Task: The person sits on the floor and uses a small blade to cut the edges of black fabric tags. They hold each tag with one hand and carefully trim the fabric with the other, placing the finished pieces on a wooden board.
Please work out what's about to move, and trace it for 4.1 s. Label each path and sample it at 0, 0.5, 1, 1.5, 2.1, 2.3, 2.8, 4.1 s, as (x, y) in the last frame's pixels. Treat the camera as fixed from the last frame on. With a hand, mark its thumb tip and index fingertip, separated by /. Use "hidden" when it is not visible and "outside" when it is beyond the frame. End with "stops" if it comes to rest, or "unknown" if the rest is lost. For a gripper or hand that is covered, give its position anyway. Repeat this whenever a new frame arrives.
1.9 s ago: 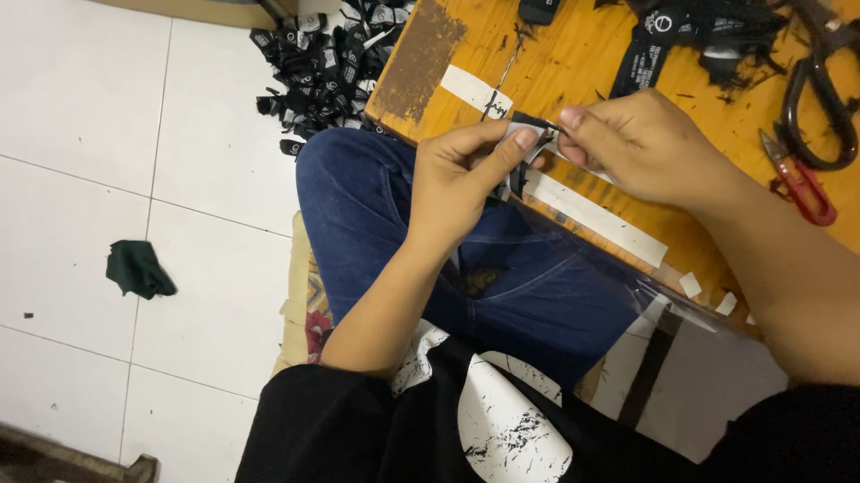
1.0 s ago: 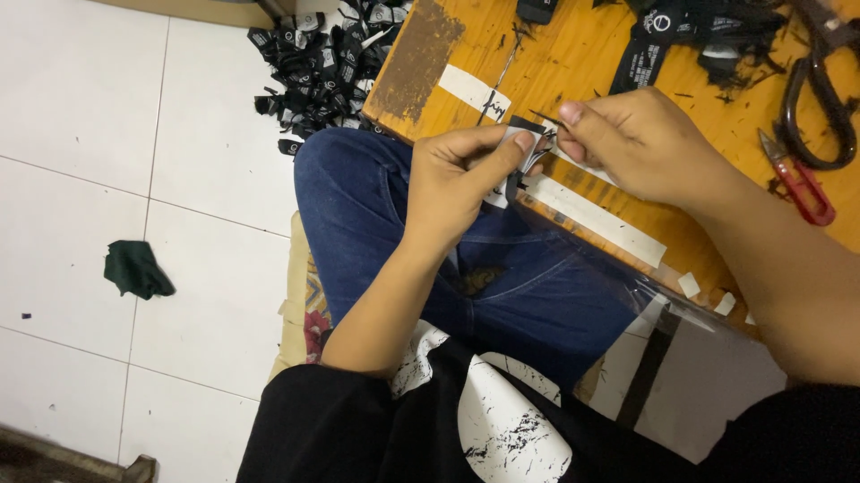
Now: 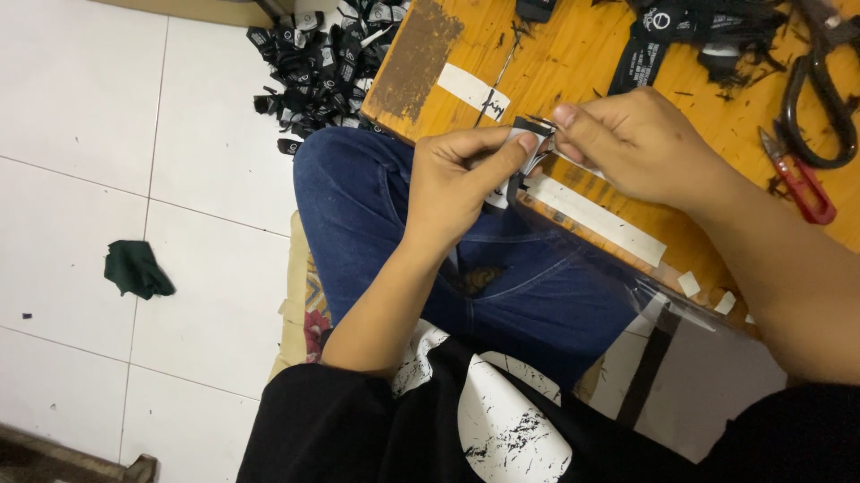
small black thread snips: (554, 126) (551, 128) (553, 125) (551, 128) (555, 118) (593, 83) (631, 72) (584, 137)
left hand: (525, 147)/(529, 135) (531, 149)/(534, 139) (532, 150)/(535, 140) (533, 151)/(535, 141) (531, 148)/(537, 136) (520, 143)/(531, 128) (530, 152)/(536, 143) (531, 164)/(504, 70)
right hand: (562, 118)/(579, 171) (555, 122)/(576, 170) (560, 118)/(572, 169) (555, 123)/(574, 171) (562, 112)/(569, 163) (599, 69)/(563, 111) (593, 80)/(575, 94) (550, 140)/(549, 110)

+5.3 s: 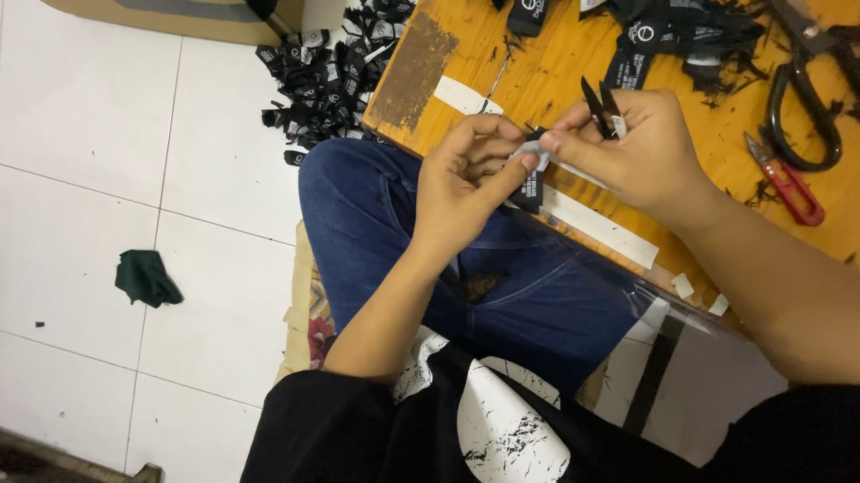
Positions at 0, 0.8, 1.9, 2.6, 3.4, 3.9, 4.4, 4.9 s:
small black thread snips: (606, 114) (602, 98) (608, 100) (552, 133) (551, 133) (550, 132) (574, 104) (568, 187)
left hand: (531, 162)/(518, 132) (523, 159)/(516, 143) (528, 162)/(529, 146) (522, 153)/(521, 144) (522, 157)/(520, 144) (523, 154)/(523, 144) (518, 153)/(522, 141) (526, 155)/(520, 115)
right hand: (552, 144)/(558, 140) (561, 107)/(546, 100) (647, 49)/(575, 124) (549, 122)/(568, 171) (549, 120)/(564, 168) (550, 119)/(566, 170) (583, 78)/(550, 128) (535, 207)/(529, 194)

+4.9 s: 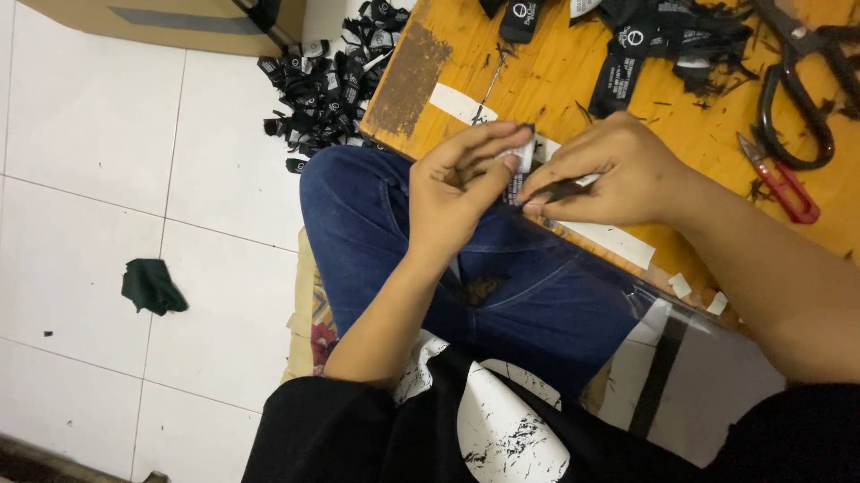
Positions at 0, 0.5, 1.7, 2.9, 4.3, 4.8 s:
black and white fabric tag: (519, 165) (517, 158) (529, 171) (521, 191) (511, 183) (511, 183)
small black thread snips: (562, 190) (569, 152) (594, 120) (607, 88) (551, 137) (551, 137)
left hand: (520, 160)/(513, 121) (522, 172)/(488, 102) (537, 174)/(535, 160) (532, 173)/(533, 160) (520, 159)/(520, 152) (520, 159)/(519, 153)
right hand: (530, 211)/(524, 198) (536, 161)/(537, 136) (551, 146)/(551, 140) (571, 98)/(567, 94) (551, 124)/(568, 168) (549, 125)/(566, 165)

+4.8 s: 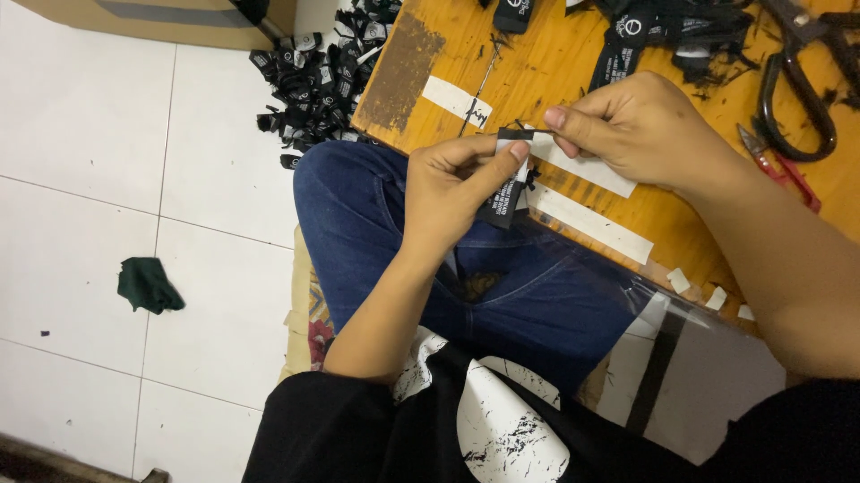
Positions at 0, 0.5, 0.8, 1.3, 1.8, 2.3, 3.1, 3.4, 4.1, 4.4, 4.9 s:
black and white fabric tag: (509, 178) (509, 179) (509, 179) (513, 181) (514, 182) (518, 183) (519, 184) (522, 184) (524, 185) (522, 182) (520, 158)
small black thread snips: (550, 131) (550, 132) (551, 130) (547, 134) (547, 135) (545, 133) (545, 134) (545, 136) (545, 133) (557, 114) (578, 163)
left hand: (518, 154)/(517, 147) (519, 154)/(517, 147) (519, 153)/(517, 147) (524, 158)/(522, 154) (524, 159)/(522, 153) (527, 160)/(526, 153) (527, 160)/(527, 151) (532, 160)/(529, 159) (534, 161)/(532, 159) (532, 160)/(528, 150) (523, 161)/(515, 114)
right hand: (548, 118)/(566, 160) (548, 118)/(566, 160) (549, 118)/(566, 157) (548, 125)/(558, 153) (544, 125)/(558, 154) (545, 126)/(560, 161) (543, 125)/(556, 157) (541, 127)/(554, 156) (544, 123)/(556, 155) (562, 100)/(561, 141) (546, 198)/(536, 178)

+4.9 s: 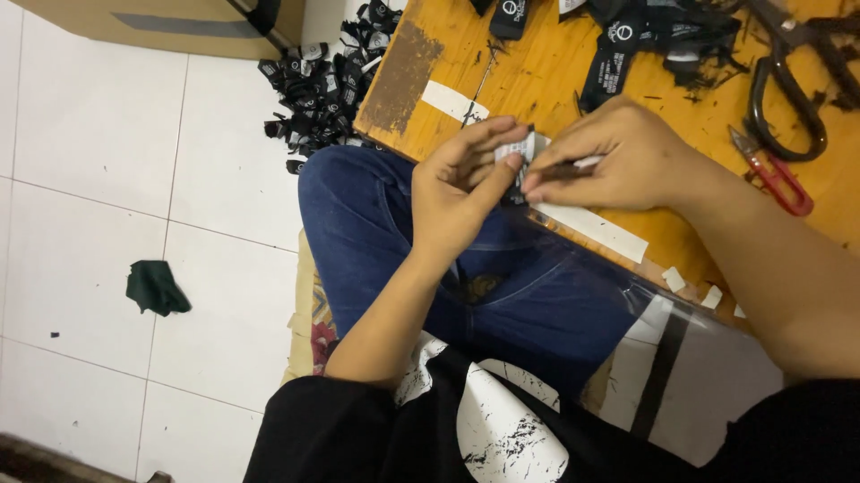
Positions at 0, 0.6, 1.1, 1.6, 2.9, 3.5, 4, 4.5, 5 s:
black and white fabric tag: (515, 162) (512, 157) (520, 156) (517, 157) (513, 181) (510, 188) stops
small black thread snips: (571, 166) (555, 142) (553, 183) (549, 200) (541, 137) (536, 149) stops
left hand: (517, 165)/(508, 120) (517, 171)/(474, 94) (515, 163)/(508, 142) (491, 150)/(466, 109) (517, 172)/(522, 159) (514, 175)/(519, 165) stops
right hand: (540, 201)/(530, 182) (537, 157)/(530, 137) (559, 156)/(542, 153) (540, 161)/(533, 159) (553, 128)/(555, 163) (542, 141)/(554, 165) stops

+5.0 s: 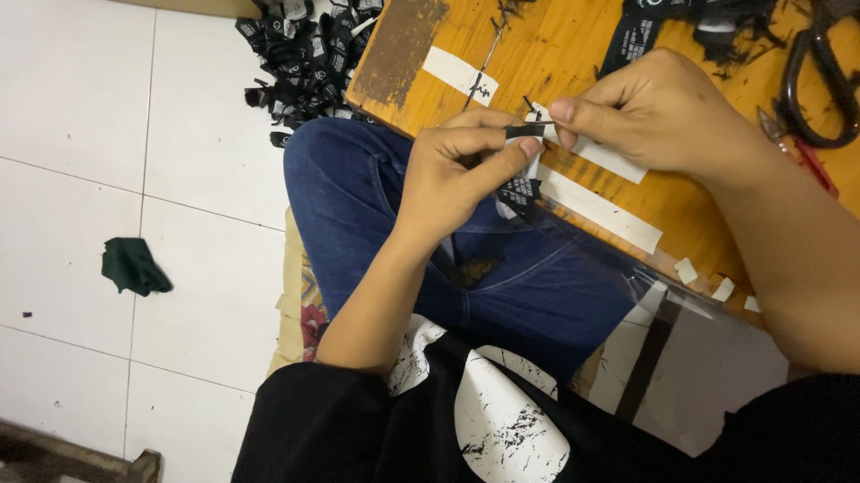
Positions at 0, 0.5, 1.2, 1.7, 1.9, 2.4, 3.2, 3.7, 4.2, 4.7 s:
black and white fabric tag: (521, 169) (526, 171) (532, 172) (534, 173) (533, 173) (533, 172) (533, 173) (536, 166) (532, 159) (529, 151)
small black thread snips: (550, 122) (548, 126) (545, 131) (547, 131) (546, 131) (546, 130) (545, 131) (566, 91) (609, 109) (602, 92)
left hand: (530, 154)/(531, 145) (534, 155)/(536, 150) (539, 154)/(541, 149) (541, 156)/(543, 148) (541, 156)/(542, 151) (541, 156)/(543, 151) (541, 156)/(542, 154) (541, 156)/(543, 148) (516, 142)/(535, 125) (534, 148)/(518, 76)
right hand: (558, 112)/(568, 140) (549, 118)/(565, 141) (544, 121)/(560, 145) (544, 120)/(562, 145) (544, 122)/(561, 147) (542, 120)/(562, 148) (542, 122)/(560, 146) (572, 71)/(562, 121) (554, 154)/(551, 134) (546, 136)/(562, 112)

